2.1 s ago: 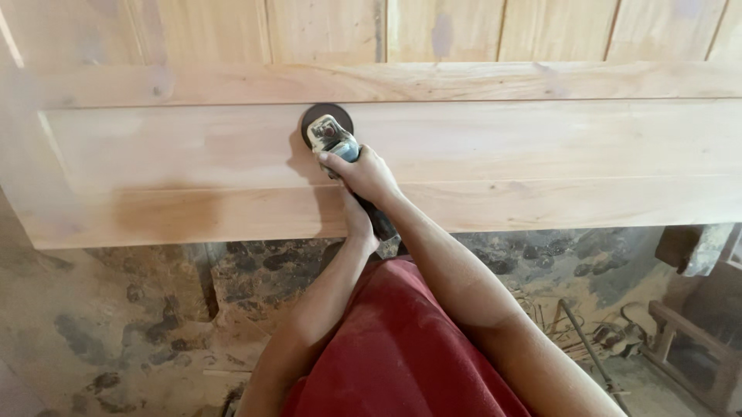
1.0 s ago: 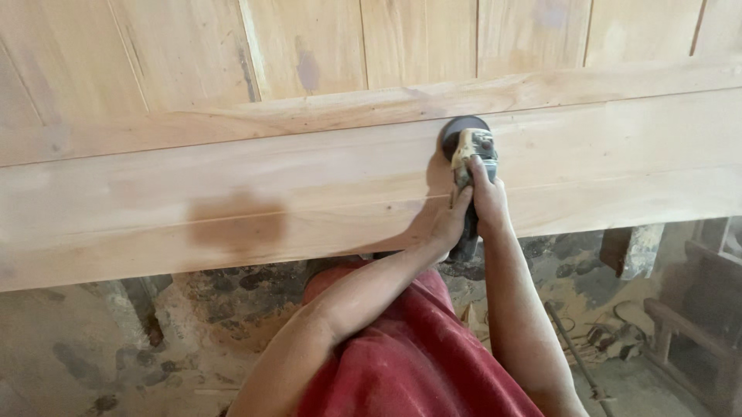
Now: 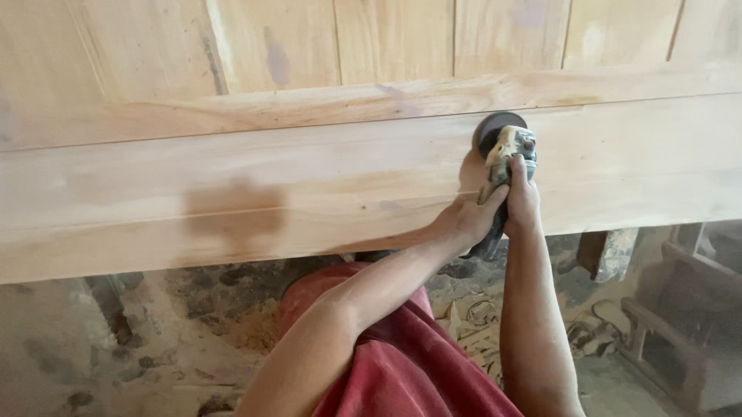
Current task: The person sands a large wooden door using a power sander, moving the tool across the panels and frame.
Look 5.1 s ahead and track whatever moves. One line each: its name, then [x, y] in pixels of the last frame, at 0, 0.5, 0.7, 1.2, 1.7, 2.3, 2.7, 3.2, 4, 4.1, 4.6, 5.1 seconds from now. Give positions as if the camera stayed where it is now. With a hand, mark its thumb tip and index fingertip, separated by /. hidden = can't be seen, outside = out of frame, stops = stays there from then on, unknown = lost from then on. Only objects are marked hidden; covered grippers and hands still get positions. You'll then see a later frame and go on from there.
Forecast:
power sander (angle grinder with sanding disc): [508, 166] [424, 174] [383, 174] [300, 178] [468, 171] [489, 168] [486, 166] [614, 165] [499, 185] [481, 187] [395, 199] [329, 198]
left hand: [502, 190]/[495, 198] [418, 196]/[424, 209] [375, 198]/[392, 211] [303, 203]/[332, 193] [460, 191]/[469, 195] [483, 188]/[493, 201] [474, 185]/[486, 185] [617, 184]/[590, 194] [495, 208]/[486, 213] [476, 209]/[469, 215] [391, 220]/[404, 226] [318, 216]/[343, 208]
right hand: [519, 158]/[499, 162] [422, 168]/[413, 170] [373, 170]/[369, 175] [272, 186]/[296, 193] [466, 165]/[457, 176] [488, 160]/[478, 172] [484, 161]/[476, 171] [632, 149]/[593, 159] [506, 179]/[488, 181] [484, 182]/[469, 183] [386, 196]/[381, 197] [310, 209]/[326, 194]

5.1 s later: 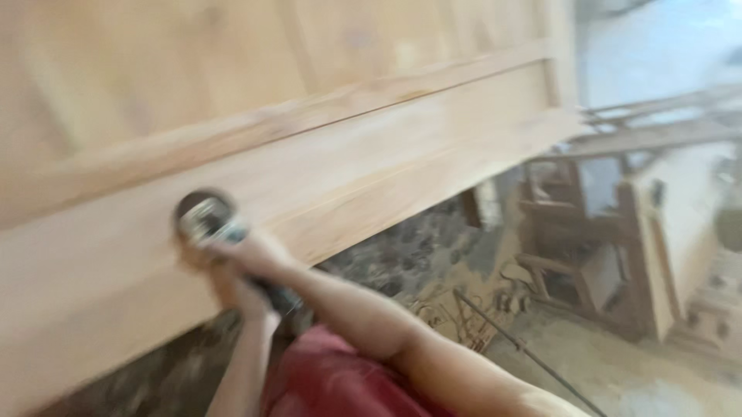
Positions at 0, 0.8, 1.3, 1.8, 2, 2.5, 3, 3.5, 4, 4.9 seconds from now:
power sander (angle grinder with sanding disc): [225, 237] [384, 173] [413, 166] [361, 186] [317, 201] [179, 260] [225, 239] [380, 178] [347, 192] [100, 288]
left hand: [220, 262]/[245, 246] [388, 194]/[399, 199] [421, 183]/[420, 194] [373, 205]/[378, 210] [332, 221]/[344, 222] [196, 283]/[225, 273] [239, 268]/[256, 256] [392, 198]/[393, 198] [362, 211]/[369, 211] [145, 308]/[163, 286]
right hand: [206, 248]/[221, 234] [382, 169]/[377, 179] [417, 156]/[405, 165] [360, 179]/[352, 187] [312, 198]/[308, 202] [151, 270]/[163, 274] [201, 251]/[211, 254] [380, 175]/[373, 180] [343, 193]/[340, 195] [46, 321]/[79, 301]

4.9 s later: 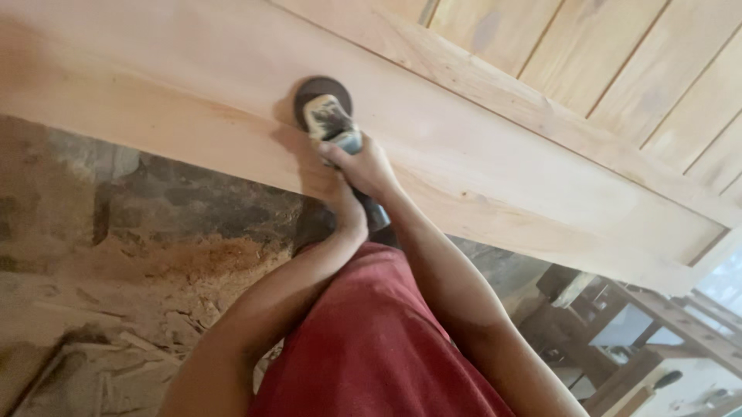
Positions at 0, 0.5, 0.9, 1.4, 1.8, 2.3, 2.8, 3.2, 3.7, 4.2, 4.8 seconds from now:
power sander (angle grinder with sanding disc): [339, 139] [434, 176] [538, 214] [564, 225] [510, 205] [564, 225] [675, 265] [683, 267] [654, 256] [626, 245] [583, 228]
left hand: [338, 173]/[352, 164] [423, 203]/[429, 197] [529, 235]/[526, 231] [555, 244]/[538, 249] [486, 222]/[490, 220] [541, 240]/[540, 240] [677, 280]/[642, 273] [681, 283]/[646, 283] [650, 274]/[623, 278] [619, 264]/[598, 265] [563, 246]/[563, 245]
right hand: [325, 149]/[335, 144] [430, 181]/[428, 180] [544, 218]/[532, 219] [579, 227]/[561, 224] [529, 213]/[518, 210] [587, 232]/[570, 227] [691, 264]/[665, 260] [700, 269]/[674, 265] [669, 257]/[649, 250] [643, 248]/[623, 243] [599, 235]/[580, 233]

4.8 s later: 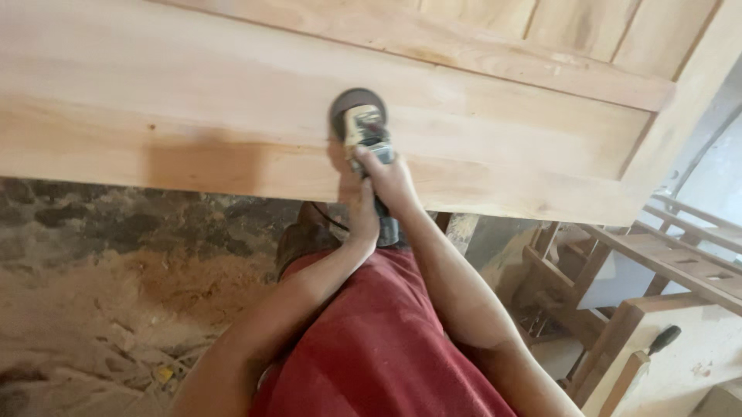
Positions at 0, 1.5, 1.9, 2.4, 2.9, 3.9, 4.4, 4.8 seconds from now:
power sander (angle grinder with sanding disc): [371, 149] [530, 167] [466, 153] [379, 130] [506, 144] [630, 165] [574, 152] [517, 140]
left hand: [364, 181]/[380, 181] [520, 188]/[498, 195] [453, 180]/[448, 192] [368, 162]/[386, 157] [487, 170]/[478, 157] [625, 181]/[583, 184] [575, 171]/[544, 173] [509, 161]/[492, 165]
right hand: [360, 150]/[358, 156] [547, 160]/[524, 162] [476, 148]/[457, 153] [375, 131]/[377, 136] [516, 141]/[499, 151] [650, 155]/[618, 161] [589, 142]/[558, 147] [532, 128]/[507, 131]

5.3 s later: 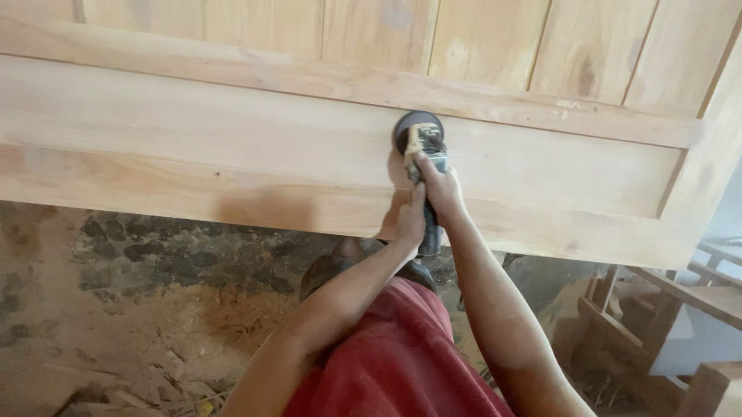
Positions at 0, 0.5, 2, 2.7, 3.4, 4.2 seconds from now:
power sander (angle grinder with sanding disc): [427, 163] [359, 157] [489, 168] [591, 187] [587, 190] [586, 191]
left hand: [419, 185]/[433, 200] [355, 185]/[379, 182] [473, 192]/[475, 191] [576, 204]/[559, 209] [570, 211]/[561, 216] [573, 208]/[566, 202]
right hand: [420, 157]/[415, 172] [343, 156]/[355, 160] [496, 163]/[484, 173] [609, 177]/[582, 187] [607, 180]/[576, 187] [598, 184]/[573, 194]

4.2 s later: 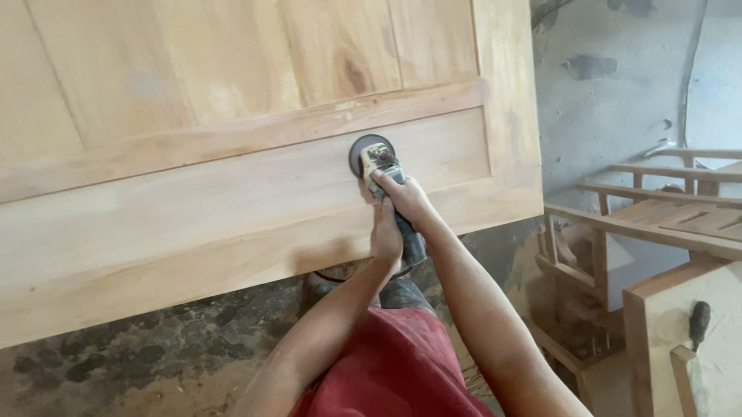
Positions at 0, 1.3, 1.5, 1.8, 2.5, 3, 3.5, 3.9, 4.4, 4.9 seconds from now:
power sander (angle grinder with sanding disc): [387, 180] [481, 183] [466, 182] [440, 187] [484, 183] [429, 191] [425, 186] [477, 161] [486, 159] [475, 169]
left hand: [383, 199]/[389, 193] [479, 205]/[480, 210] [464, 203]/[466, 205] [435, 212]/[442, 216] [484, 204]/[481, 211] [427, 217]/[438, 231] [419, 214]/[426, 205] [470, 184]/[475, 186] [479, 180]/[487, 197] [468, 189]/[473, 192]
right hand: [377, 173]/[376, 187] [486, 174]/[471, 188] [468, 174]/[455, 189] [439, 180]/[429, 195] [488, 175]/[475, 186] [427, 188]/[417, 200] [420, 182]/[413, 190] [479, 150]/[465, 163] [489, 147]/[473, 159] [476, 157]/[460, 168]

